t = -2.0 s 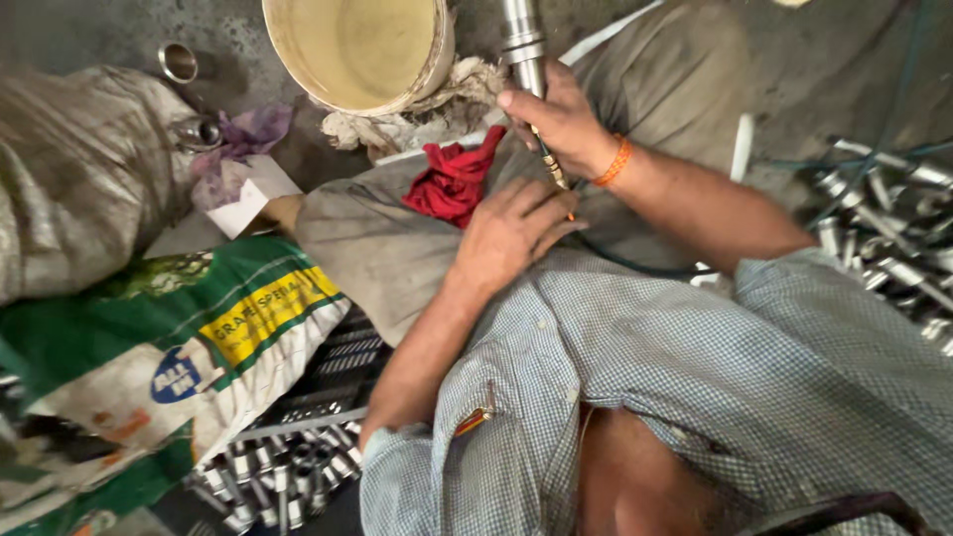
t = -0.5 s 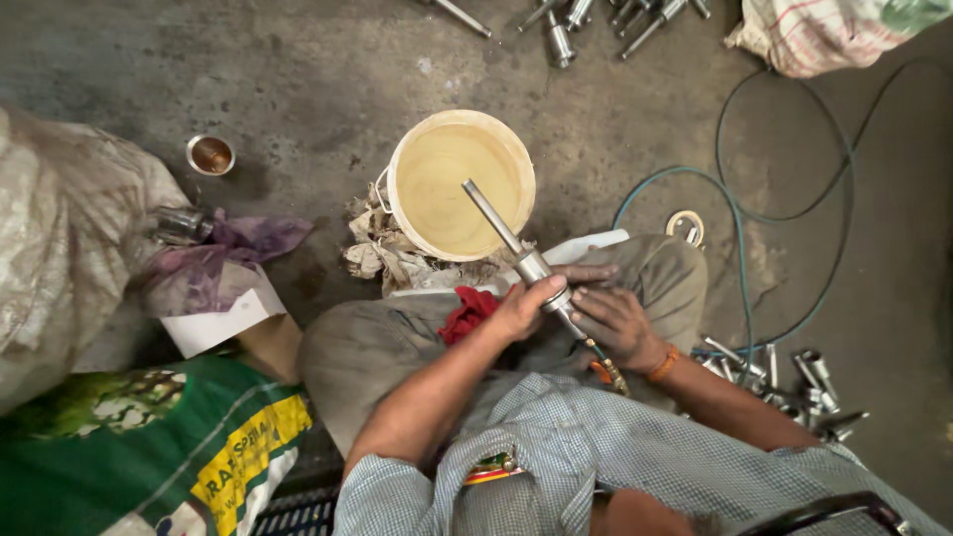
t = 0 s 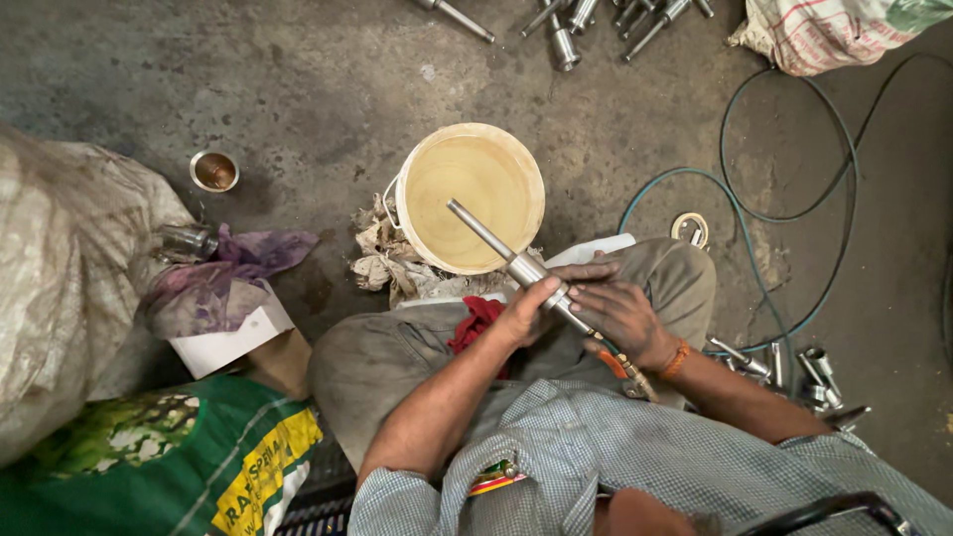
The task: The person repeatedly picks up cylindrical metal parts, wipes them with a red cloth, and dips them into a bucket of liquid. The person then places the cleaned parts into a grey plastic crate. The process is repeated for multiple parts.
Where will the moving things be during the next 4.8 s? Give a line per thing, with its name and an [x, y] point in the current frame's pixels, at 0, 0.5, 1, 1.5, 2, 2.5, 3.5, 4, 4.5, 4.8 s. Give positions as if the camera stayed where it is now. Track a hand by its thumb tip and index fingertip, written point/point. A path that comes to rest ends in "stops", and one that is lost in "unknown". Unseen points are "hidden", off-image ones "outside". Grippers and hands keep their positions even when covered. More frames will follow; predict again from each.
steel cylindrical part with long shaft: [506, 252] [503, 252] [502, 253] [506, 248] [518, 239] [511, 232] [462, 217] [462, 213] [486, 234] [463, 241]
air hose nozzle with orange valve: [591, 331] [592, 328] [597, 323] [613, 302] [630, 283] [624, 279] [561, 232] [559, 233] [571, 319] [549, 327]
left hand: [551, 282]/[605, 272] [545, 275]/[601, 269] [534, 271]/[601, 267] [543, 272]/[593, 262] [558, 267]/[583, 260] [548, 262]/[576, 255] [494, 228]/[546, 213] [492, 232]/[542, 213] [498, 251]/[541, 256] [476, 259]/[509, 262]
right hand: [584, 345]/[575, 306] [582, 343]/[570, 302] [586, 335]/[576, 295] [612, 303]/[592, 273] [631, 271]/[592, 262] [630, 269]/[581, 265] [558, 217]/[531, 220] [554, 226]/[533, 229] [560, 340]/[566, 300] [597, 337]/[607, 323]

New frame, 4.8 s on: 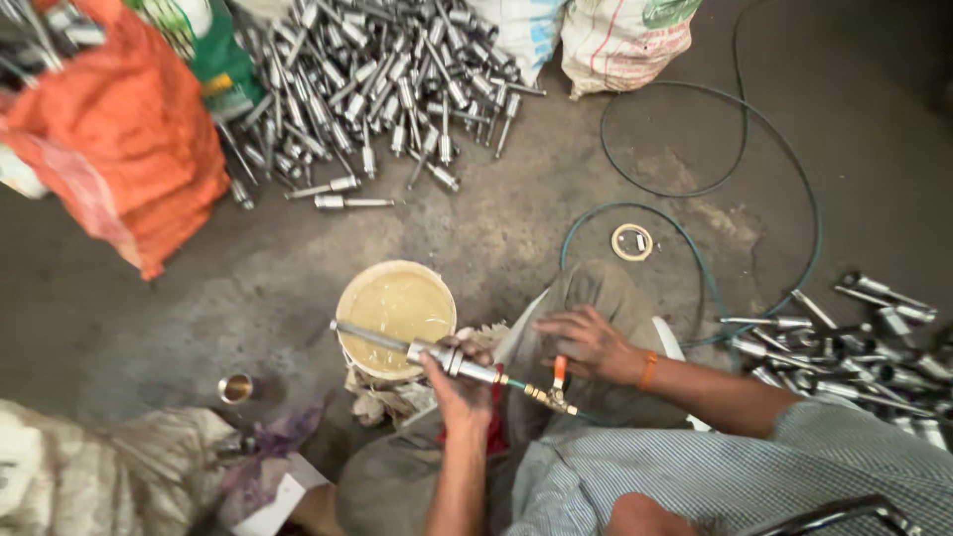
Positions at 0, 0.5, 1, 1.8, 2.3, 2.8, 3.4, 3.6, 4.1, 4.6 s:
steel cylindrical part with long shaft: [404, 347] [467, 378] [420, 347] [429, 325] [407, 305] [481, 242] hidden hidden hidden hidden
air hose nozzle with orange valve: [509, 381] [565, 416] [517, 372] [531, 363] [517, 358] [500, 378] [489, 375] [494, 378] [529, 377] [530, 387]
red cloth: [493, 429] [493, 429] [493, 429] [493, 429] [493, 429] [493, 429] [493, 429] [493, 429] [489, 417] [496, 402]
left hand: [420, 356]/[450, 345] [532, 418]/[536, 377] [452, 366]/[434, 344] [384, 354]/[361, 336] [363, 268]/[329, 259] [483, 234]/[481, 234] [474, 170]/[465, 152] [461, 260]/[460, 238] [526, 461]/[496, 422] [498, 395]/[480, 384]
right hand: [557, 369]/[553, 354] [531, 413]/[504, 397] [479, 387]/[460, 357] [489, 371]/[478, 338] [491, 376]/[474, 341] [486, 399]/[459, 356] [480, 396]/[452, 361] [479, 398]/[453, 358] [512, 385]/[498, 355] [502, 393]/[492, 368]

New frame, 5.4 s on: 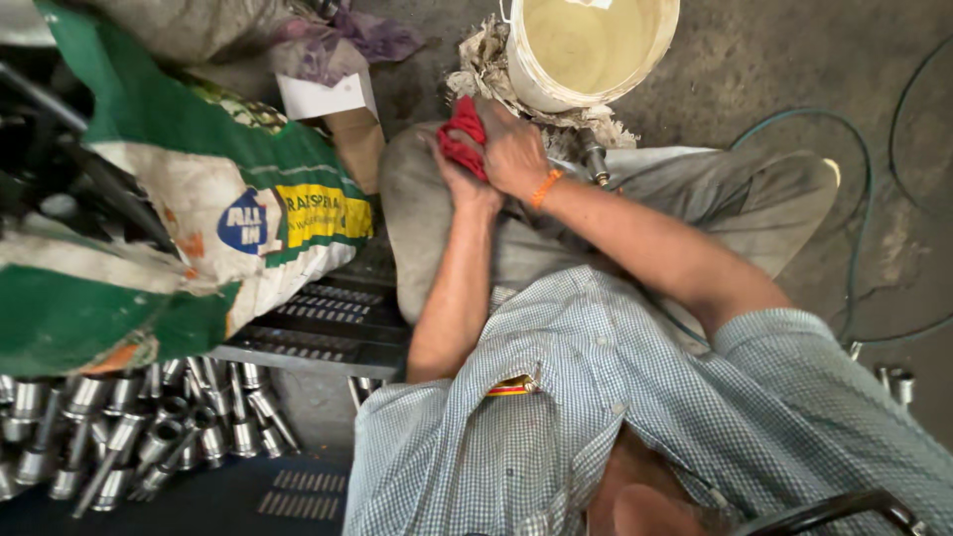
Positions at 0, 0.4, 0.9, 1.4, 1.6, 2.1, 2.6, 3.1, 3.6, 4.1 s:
red cloth: [463, 138] [441, 96] [440, 179] [432, 205] [427, 173] [425, 139] [438, 141] [515, 240] [559, 242] [627, 246]
left hand: [407, 118]/[460, 89] [404, 150]/[471, 104] [380, 160]/[452, 75] [382, 121]/[456, 52] [363, 121]/[423, 39] [372, 118]/[433, 54] [370, 113]/[433, 52] [406, 85]/[443, 35] [521, 97]/[518, 66] [545, 95]/[543, 74]
right hand: [452, 134]/[473, 96] [429, 77]/[449, 37] [460, 211]/[455, 172] [413, 187]/[439, 127] [398, 125]/[425, 105] [409, 116]/[418, 69] [437, 147]/[437, 131] [516, 253]/[506, 222] [524, 238]/[508, 221] [567, 355]/[535, 341]

